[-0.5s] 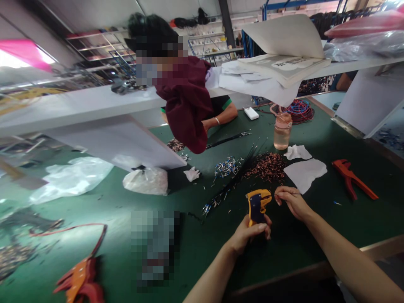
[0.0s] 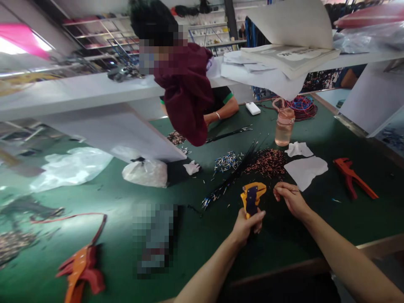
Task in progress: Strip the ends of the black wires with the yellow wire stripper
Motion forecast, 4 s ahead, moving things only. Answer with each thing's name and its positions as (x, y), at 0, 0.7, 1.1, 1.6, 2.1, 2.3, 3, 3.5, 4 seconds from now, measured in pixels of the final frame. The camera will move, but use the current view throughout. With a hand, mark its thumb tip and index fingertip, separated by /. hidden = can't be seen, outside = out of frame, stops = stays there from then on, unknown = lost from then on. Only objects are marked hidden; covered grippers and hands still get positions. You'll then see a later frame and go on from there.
yellow and blue wire stripper: (251, 200) (237, 192) (249, 197) (251, 198) (249, 200) (250, 199) (257, 203) (257, 206) (256, 208)
thin black wire: (295, 192) (293, 219) (299, 195) (298, 237) (296, 235) (298, 234) (298, 187) stops
left hand: (266, 212)/(260, 220) (249, 206)/(258, 192) (260, 217)/(266, 199) (265, 218)/(266, 207) (265, 213)/(261, 220) (264, 210)/(258, 218) (267, 230)/(273, 216) (267, 229)/(272, 221) (269, 228)/(267, 229)
right hand: (275, 188)/(275, 194) (265, 199)/(263, 199) (276, 189)/(276, 194) (267, 207)/(264, 210) (267, 209)/(263, 210) (267, 209)/(264, 211) (277, 186)/(278, 193) stops

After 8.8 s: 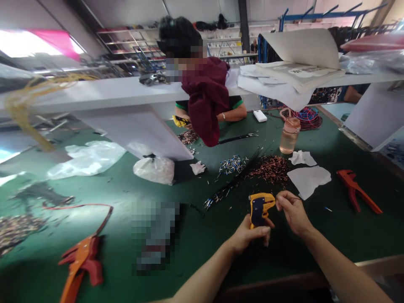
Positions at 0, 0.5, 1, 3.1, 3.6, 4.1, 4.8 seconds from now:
yellow and blue wire stripper: (259, 211) (251, 205) (243, 199) (245, 195) (240, 198) (243, 199) (247, 201)
thin black wire: (298, 199) (300, 198) (284, 208) hidden (294, 209) (296, 203) (295, 207)
left hand: (269, 229)/(272, 227) (263, 225)/(266, 217) (255, 216)/(261, 197) (251, 206)/(261, 200) (250, 211)/(258, 200) (256, 216)/(263, 202) (258, 217)/(265, 202)
right hand: (277, 195)/(278, 203) (279, 193)/(281, 201) (268, 201)/(268, 221) unknown

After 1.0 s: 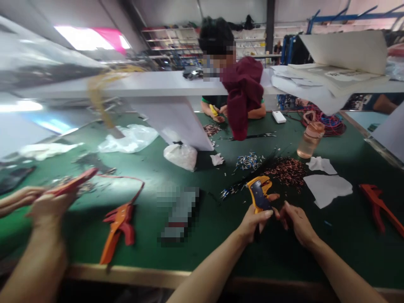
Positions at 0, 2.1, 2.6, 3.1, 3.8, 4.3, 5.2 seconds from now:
thin black wire: (300, 211) hidden (311, 214) (313, 209) (311, 213) (312, 208) (300, 223)
left hand: (271, 213)/(277, 197) (265, 204)/(275, 200) (266, 208)/(274, 199) (272, 213)/(279, 202) (273, 215)/(280, 202) (270, 208)/(272, 194) (272, 219)/(277, 198)

